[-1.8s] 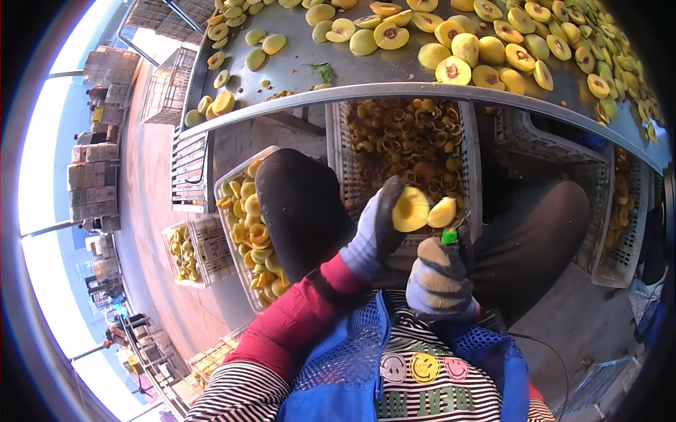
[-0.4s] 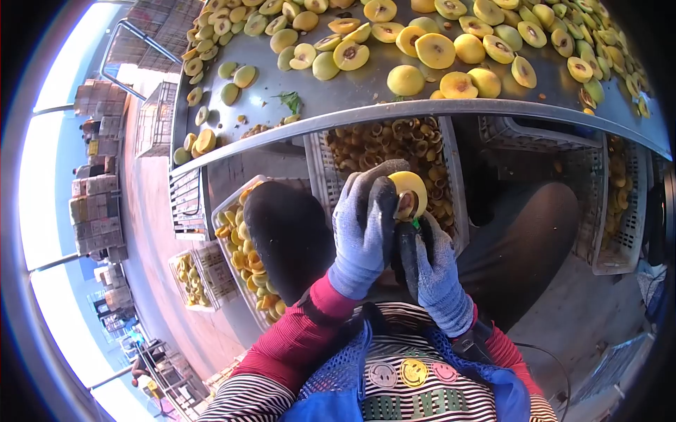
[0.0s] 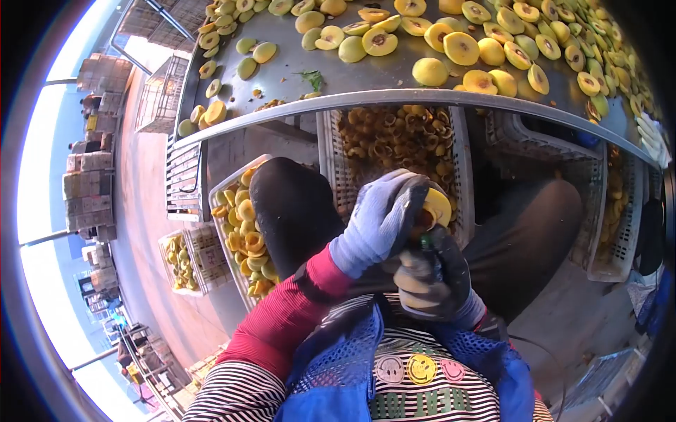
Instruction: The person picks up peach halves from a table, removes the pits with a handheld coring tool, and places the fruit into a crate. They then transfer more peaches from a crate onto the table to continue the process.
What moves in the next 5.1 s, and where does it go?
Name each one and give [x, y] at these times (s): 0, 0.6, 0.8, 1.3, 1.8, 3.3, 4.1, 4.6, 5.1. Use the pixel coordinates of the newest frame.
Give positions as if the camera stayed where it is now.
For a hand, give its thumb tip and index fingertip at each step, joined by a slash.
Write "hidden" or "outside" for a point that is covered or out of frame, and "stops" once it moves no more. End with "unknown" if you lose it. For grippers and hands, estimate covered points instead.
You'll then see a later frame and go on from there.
green-collared metal coring tool: [426, 238] [405, 220] [391, 220] hidden hidden hidden hidden hidden hidden
white crate of pitted peach halves: [249, 234] [249, 234] [249, 234] [249, 234] [249, 234] [266, 236] [277, 225] [277, 224] [246, 224]
left hand: [427, 193]/[428, 194] [220, 253]/[222, 253] [261, 238]/[241, 230] [265, 288]/[252, 280] [242, 211]/[234, 204] [256, 306]/[264, 302] [269, 294]/[275, 291] [269, 297]/[274, 298] [258, 194]/[238, 186]
right hand: [430, 233]/[407, 263] [421, 215]/[396, 229] [405, 209]/[382, 226] [385, 208]/[376, 225] [392, 206]/[385, 221] [400, 224]/[402, 243] [378, 224]/[381, 244] [379, 229]/[383, 248] [404, 217]/[403, 232]

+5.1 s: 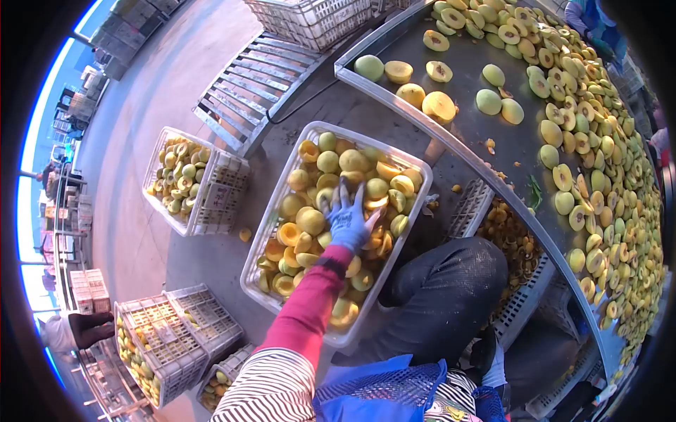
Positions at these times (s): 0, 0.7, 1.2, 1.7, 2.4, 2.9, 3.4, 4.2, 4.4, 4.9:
green-collared metal coring tool: hidden hidden hidden hidden [590, 282] [590, 287] [592, 295] [549, 345] [537, 351] [531, 355]
yellow peach half: hidden hidden hidden hidden hidden hidden hidden [545, 330] [545, 339] [550, 350]
left hand: [379, 211]/[362, 182] [318, 138]/[312, 122] [365, 178]/[346, 150] [394, 222]/[386, 192] [595, 157]/[604, 141] [605, 151]/[602, 138] [606, 246]/[622, 213] [555, 316]/[548, 313] [555, 324]/[549, 320] [559, 339]/[557, 330]

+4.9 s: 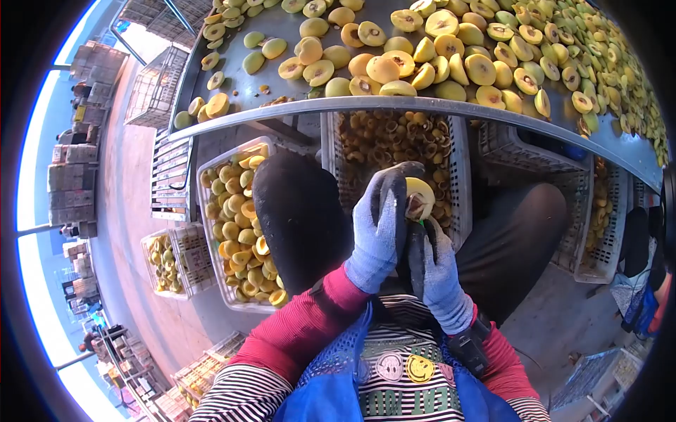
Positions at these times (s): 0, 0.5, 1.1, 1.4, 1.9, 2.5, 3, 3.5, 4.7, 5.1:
green-collared metal coring tool: [420, 222] [415, 226] [415, 193] [426, 177] [451, 173] [449, 205] [440, 226] [436, 228] [421, 236] [401, 222]
yellow peach half: [415, 199] [344, 215] hidden hidden hidden hidden hidden hidden hidden hidden
yellow peach half: [364, 88] [364, 88] [373, 79] [377, 75] [384, 68] [433, 183] [423, 208] [434, 210] [342, 218] hidden
left hand: [396, 177]/[410, 168] [308, 198]/[335, 197] [373, 88]/[351, 79] [388, 87]/[369, 77] [389, 80]/[381, 71] [417, 162]/[426, 160] [424, 202]/[423, 191] [421, 180]/[437, 189] [325, 202]/[334, 199] [300, 95]/[288, 93]
right hand: [412, 244]/[423, 215] [430, 219]/[418, 248] [422, 193]/[403, 215] [429, 179]/[411, 201] [450, 180]/[430, 194] [436, 215]/[446, 198] [431, 225]/[446, 218] [427, 242]/[441, 222] [435, 229]/[426, 259] [413, 214]/[397, 246]

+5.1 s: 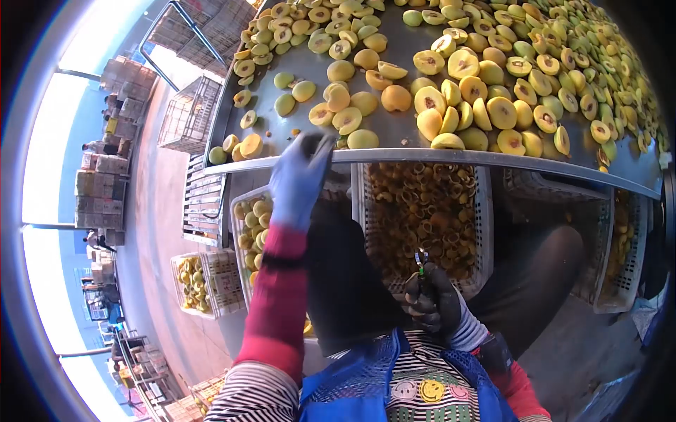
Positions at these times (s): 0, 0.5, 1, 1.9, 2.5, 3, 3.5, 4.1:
green-collared metal coring tool: [421, 271] [452, 223] [440, 266] [433, 254] [449, 228] [442, 269] [438, 283] [432, 300]
yellow peach half: [348, 119] [433, 199] [435, 248] hidden hidden hidden hidden hidden
greenish-yellow peach half: [362, 140] [362, 140] [362, 140] [362, 140] [427, 206] [438, 252] [432, 261] [426, 268]
left hand: [330, 149]/[319, 145] [428, 182]/[429, 179] [430, 226]/[446, 221] [322, 170]/[307, 166] [423, 189]/[438, 182] [438, 231]/[444, 227] [442, 254]/[446, 239] [442, 274]/[445, 259]
right hand: [433, 264]/[417, 293] [441, 232]/[432, 225] [429, 277]/[430, 264] [443, 249]/[429, 271] [439, 239]/[433, 230] [432, 287]/[438, 265] [449, 285]/[427, 303] [443, 288]/[443, 322]

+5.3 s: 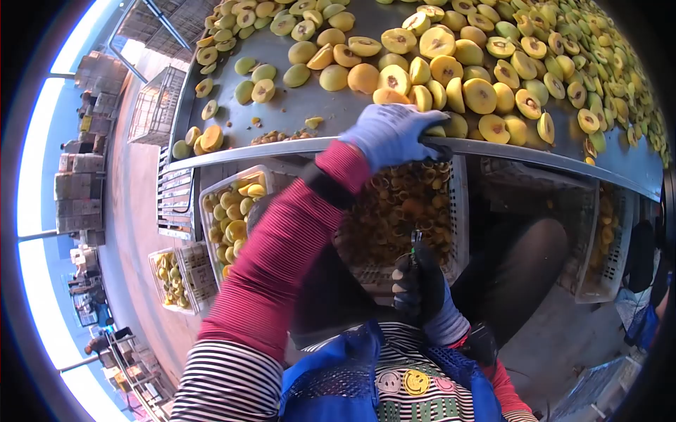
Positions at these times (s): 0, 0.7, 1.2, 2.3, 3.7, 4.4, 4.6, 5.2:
green-collared metal coring tool: [415, 251] [427, 248] hidden [428, 233] [415, 294] [451, 219] [450, 227] [431, 262]
yellow peach half: [431, 131] [418, 225] [423, 267] hidden hidden hidden hidden hidden
orange-yellow peach half: [391, 98] [391, 98] [391, 98] [395, 113] [285, 252] hidden hidden hidden
yellow peach half: [420, 98] [420, 98] [420, 98] [420, 98] [420, 98] [433, 131] [435, 206] [437, 249]
left hand: [429, 150]/[435, 118] [407, 210]/[413, 199] [416, 254]/[419, 243] [403, 125]/[386, 110] [259, 228]/[276, 217] [436, 118]/[425, 114] [430, 179]/[431, 179] [429, 230]/[434, 219]
right hand: [420, 249]/[405, 270] [417, 260]/[419, 231] [418, 293]/[400, 301] [433, 234]/[412, 266] [428, 282]/[417, 323] [454, 228]/[431, 239] [444, 237]/[437, 217] [420, 284]/[423, 265]

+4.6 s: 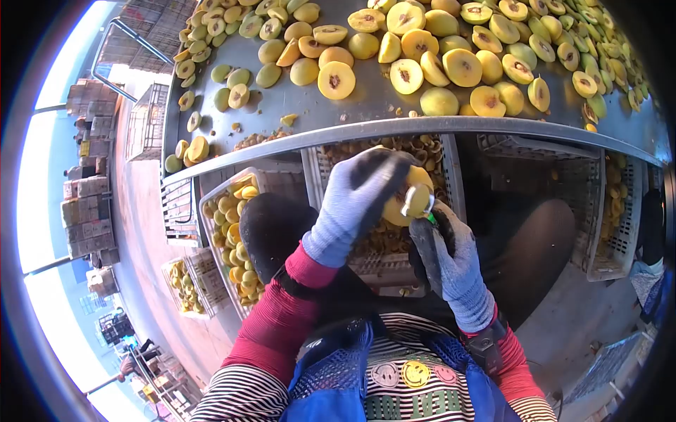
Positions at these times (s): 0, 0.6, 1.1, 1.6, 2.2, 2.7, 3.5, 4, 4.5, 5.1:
green-collared metal coring tool: [429, 216] [415, 254] [411, 279] [384, 248] [410, 232] [422, 254] [407, 266] [397, 273] [398, 268] [402, 274]
yellow peach half: [407, 195] [411, 242] [335, 248] hidden hidden hidden hidden hidden hidden hidden
yellow peach half: [336, 80] [336, 80] [336, 80] [326, 75] [390, 218] [413, 279] [401, 263] [385, 279] [380, 291] [384, 279]
left hand: [398, 166]/[405, 164] [401, 223]/[410, 208] [301, 235]/[318, 225] [346, 83]/[319, 65] [380, 191]/[390, 182] [387, 232]/[413, 206] [411, 237]/[407, 228] [386, 245]/[396, 235] [369, 259]/[389, 230] [395, 247]/[394, 236]
right hand: [421, 228]/[415, 205] [405, 278]/[407, 256] [426, 267]/[415, 312] [396, 239]/[380, 275] [403, 245]/[411, 224] [406, 274]/[406, 253] [404, 278]/[388, 280] [391, 290]/[387, 282] [394, 293]/[400, 267] [396, 285]/[392, 283]

